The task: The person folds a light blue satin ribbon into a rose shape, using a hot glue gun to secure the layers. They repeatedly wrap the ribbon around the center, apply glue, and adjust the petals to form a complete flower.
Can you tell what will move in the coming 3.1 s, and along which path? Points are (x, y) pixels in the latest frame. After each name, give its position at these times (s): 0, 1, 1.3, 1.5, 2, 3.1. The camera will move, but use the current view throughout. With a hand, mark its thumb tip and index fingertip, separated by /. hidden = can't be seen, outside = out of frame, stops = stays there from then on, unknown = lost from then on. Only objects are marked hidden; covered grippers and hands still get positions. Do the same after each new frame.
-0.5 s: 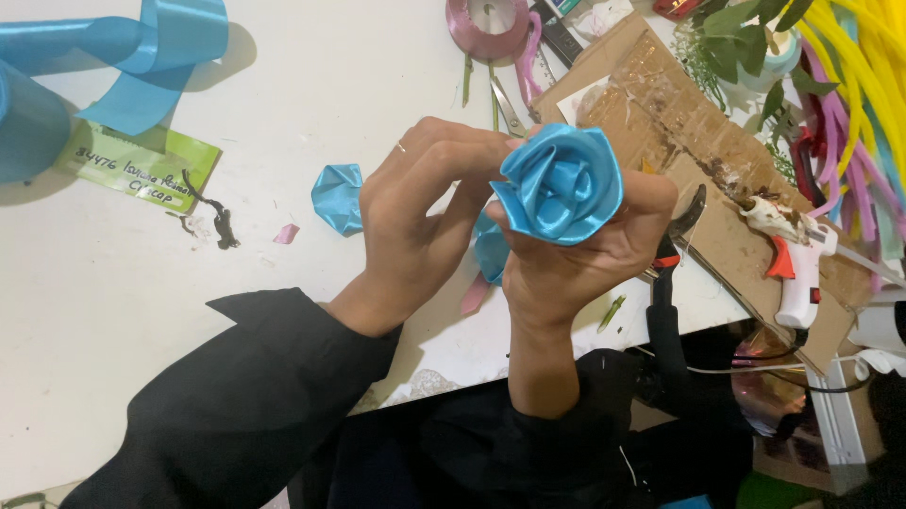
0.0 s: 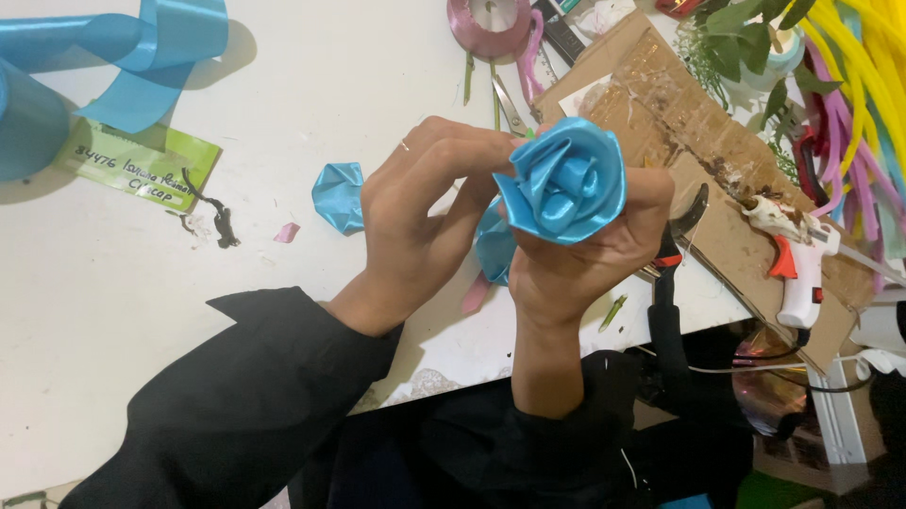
light blue satin ribbon rose: (563, 181) (591, 174) (589, 180) (588, 183) (602, 181) (588, 177)
left hand: (494, 156)/(521, 161) (510, 156)/(534, 164) (515, 163)/(534, 163) (514, 162)/(529, 166) (519, 181)/(542, 172) (506, 153)/(526, 154)
right hand: (509, 201)/(586, 190) (524, 189)/(608, 186) (522, 196)/(616, 182) (530, 197)/(643, 169) (551, 214)/(644, 189) (580, 210)/(650, 136)

